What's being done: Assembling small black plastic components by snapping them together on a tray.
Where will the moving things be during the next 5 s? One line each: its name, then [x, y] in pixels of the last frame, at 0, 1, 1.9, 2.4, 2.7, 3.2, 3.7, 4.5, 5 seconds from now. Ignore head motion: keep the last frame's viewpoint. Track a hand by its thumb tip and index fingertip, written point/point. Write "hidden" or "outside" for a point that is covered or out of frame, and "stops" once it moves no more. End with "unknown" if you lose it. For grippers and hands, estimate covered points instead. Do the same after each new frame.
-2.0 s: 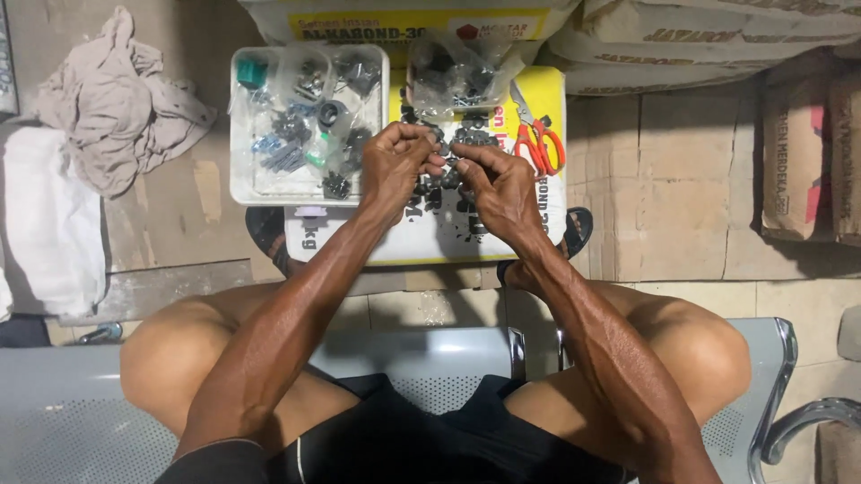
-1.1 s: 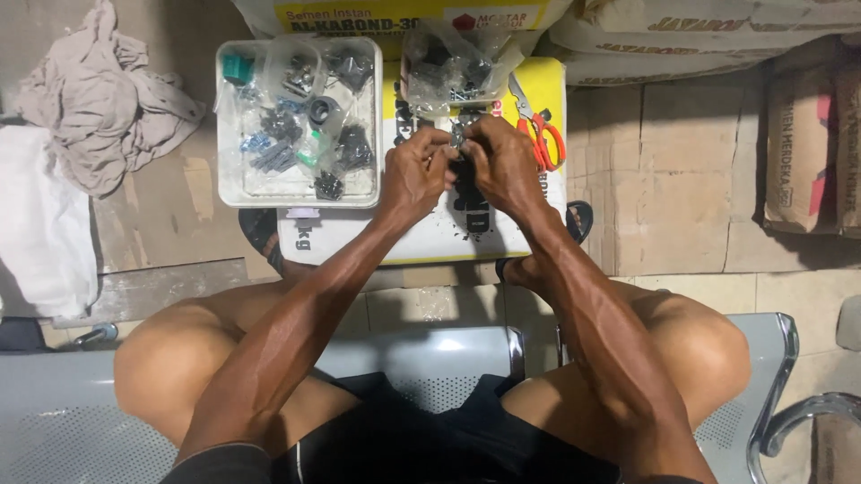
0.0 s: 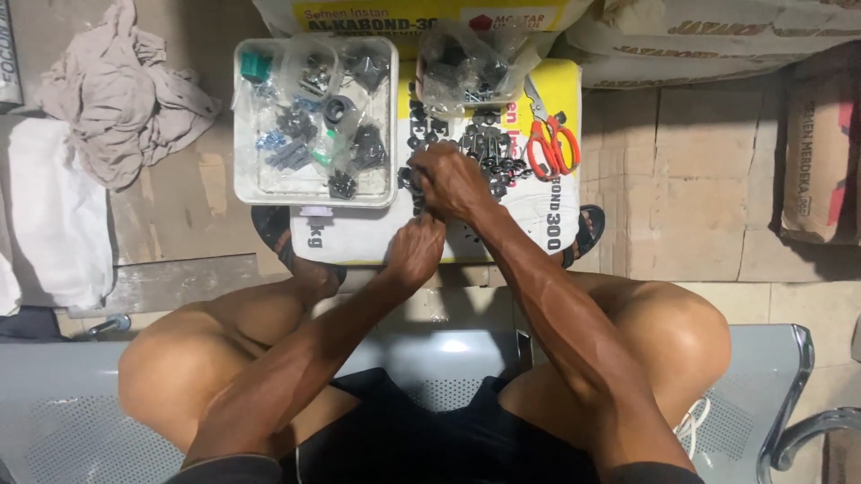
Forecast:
left hand: [433, 233]/[432, 233] [454, 142]/[455, 134] [456, 152]/[466, 147] [433, 139]/[438, 138] [436, 138]/[445, 139] [462, 154]/[469, 153] [479, 148]/[479, 139] [478, 133]/[480, 138] [470, 146]/[474, 153]
right hand: [423, 179]/[415, 174] [491, 180]/[482, 154] [474, 149]/[470, 138] [426, 178]/[431, 147] [510, 152]/[505, 144] [525, 170]/[528, 164] [495, 145]/[493, 138] [482, 153]/[485, 135] [483, 163]/[480, 153]

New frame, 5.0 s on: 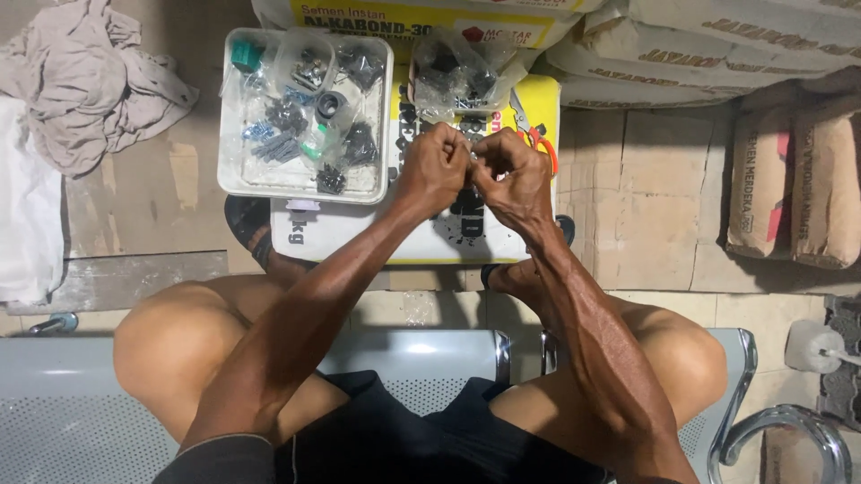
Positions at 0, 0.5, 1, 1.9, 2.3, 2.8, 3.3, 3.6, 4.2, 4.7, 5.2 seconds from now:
left hand: [463, 146]/[467, 153] [440, 192]/[446, 174] [453, 191]/[456, 186] [475, 162]/[477, 154] [467, 154]/[472, 147] [475, 155]/[483, 149] [477, 152]/[480, 140] [469, 145]/[471, 145] [451, 195]/[449, 194] [443, 198]/[441, 191] [452, 198]/[453, 201]
right hand: [477, 162]/[475, 152] [511, 230]/[506, 218] [514, 186]/[513, 180] [492, 158]/[492, 148] [483, 150]/[485, 141] [491, 154]/[494, 148] [488, 151]/[483, 145] [479, 155]/[478, 151] [509, 207]/[505, 206] [501, 192]/[506, 182] [504, 188]/[505, 183]

